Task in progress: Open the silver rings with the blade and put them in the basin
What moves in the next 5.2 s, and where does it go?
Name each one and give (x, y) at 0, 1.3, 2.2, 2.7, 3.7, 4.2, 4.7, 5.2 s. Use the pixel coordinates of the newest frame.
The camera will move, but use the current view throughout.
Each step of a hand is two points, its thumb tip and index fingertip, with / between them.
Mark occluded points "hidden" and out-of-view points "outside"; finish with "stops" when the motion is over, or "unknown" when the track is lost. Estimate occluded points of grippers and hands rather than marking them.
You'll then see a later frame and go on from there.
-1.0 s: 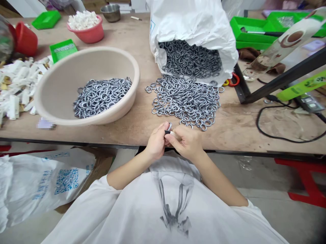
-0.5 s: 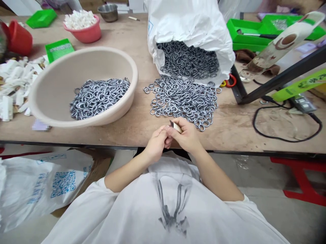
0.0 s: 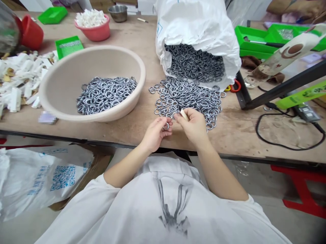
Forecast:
small blade with white handle: (184, 115) (172, 132) (181, 109) (187, 121) (176, 130) (172, 109) (179, 121) (180, 123)
small bunch of silver rings: (166, 126) (170, 128) (159, 128) (177, 127) (172, 128) (165, 134) (170, 122) (172, 120)
left hand: (167, 118)/(168, 121) (172, 122)/(167, 131) (167, 120)/(165, 123) (180, 123)/(174, 131) (176, 127)/(169, 132) (169, 130)/(172, 128) (171, 117)/(168, 124) (171, 119)/(170, 124)
right hand: (174, 113)/(177, 117) (167, 135)/(175, 142) (176, 110)/(178, 116) (179, 120)/(178, 129) (172, 131)/(174, 137) (169, 111)/(171, 109) (172, 122)/(170, 119) (170, 124)/(172, 115)

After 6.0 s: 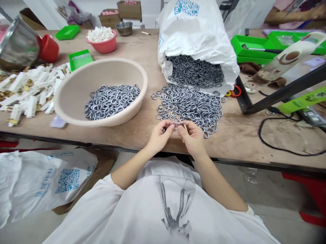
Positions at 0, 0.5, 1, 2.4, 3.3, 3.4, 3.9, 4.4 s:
small blade with white handle: (185, 127) (182, 128) (186, 127) (174, 131) (179, 129) (184, 126) (183, 130) (178, 131)
left hand: (175, 126)/(175, 127) (177, 126)/(175, 130) (175, 122)/(172, 129) (173, 123)/(169, 131) (170, 123)/(168, 130) (169, 122)/(169, 125) (174, 124)/(172, 131) (173, 124)/(171, 133)
right hand: (177, 125)/(177, 125) (173, 131)/(174, 123) (176, 127)/(177, 127) (171, 134)/(175, 139) (168, 130)/(172, 130) (174, 126)/(178, 128) (172, 130)/(176, 128) (175, 133)/(174, 136)

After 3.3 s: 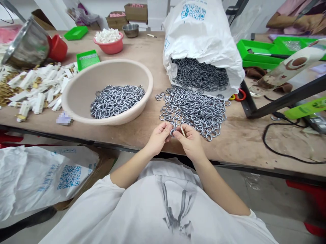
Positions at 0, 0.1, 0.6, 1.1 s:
right hand: (172, 131)/(175, 131) (177, 128)/(181, 130) (175, 131)/(179, 130) (179, 134)/(177, 137)

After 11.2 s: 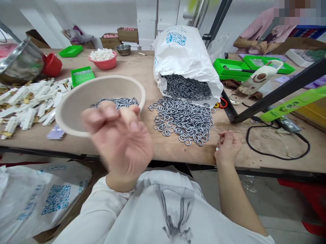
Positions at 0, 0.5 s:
left hand: (134, 117)/(111, 112) (148, 98)/(140, 100)

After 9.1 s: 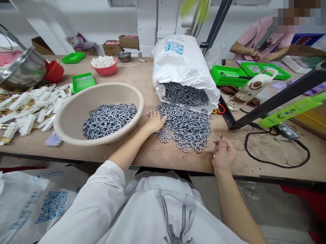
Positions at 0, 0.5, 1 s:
small blade with white handle: hidden (220, 141) (189, 140)
left hand: (165, 117)/(160, 113) (155, 134)/(154, 127) (157, 136)/(158, 136)

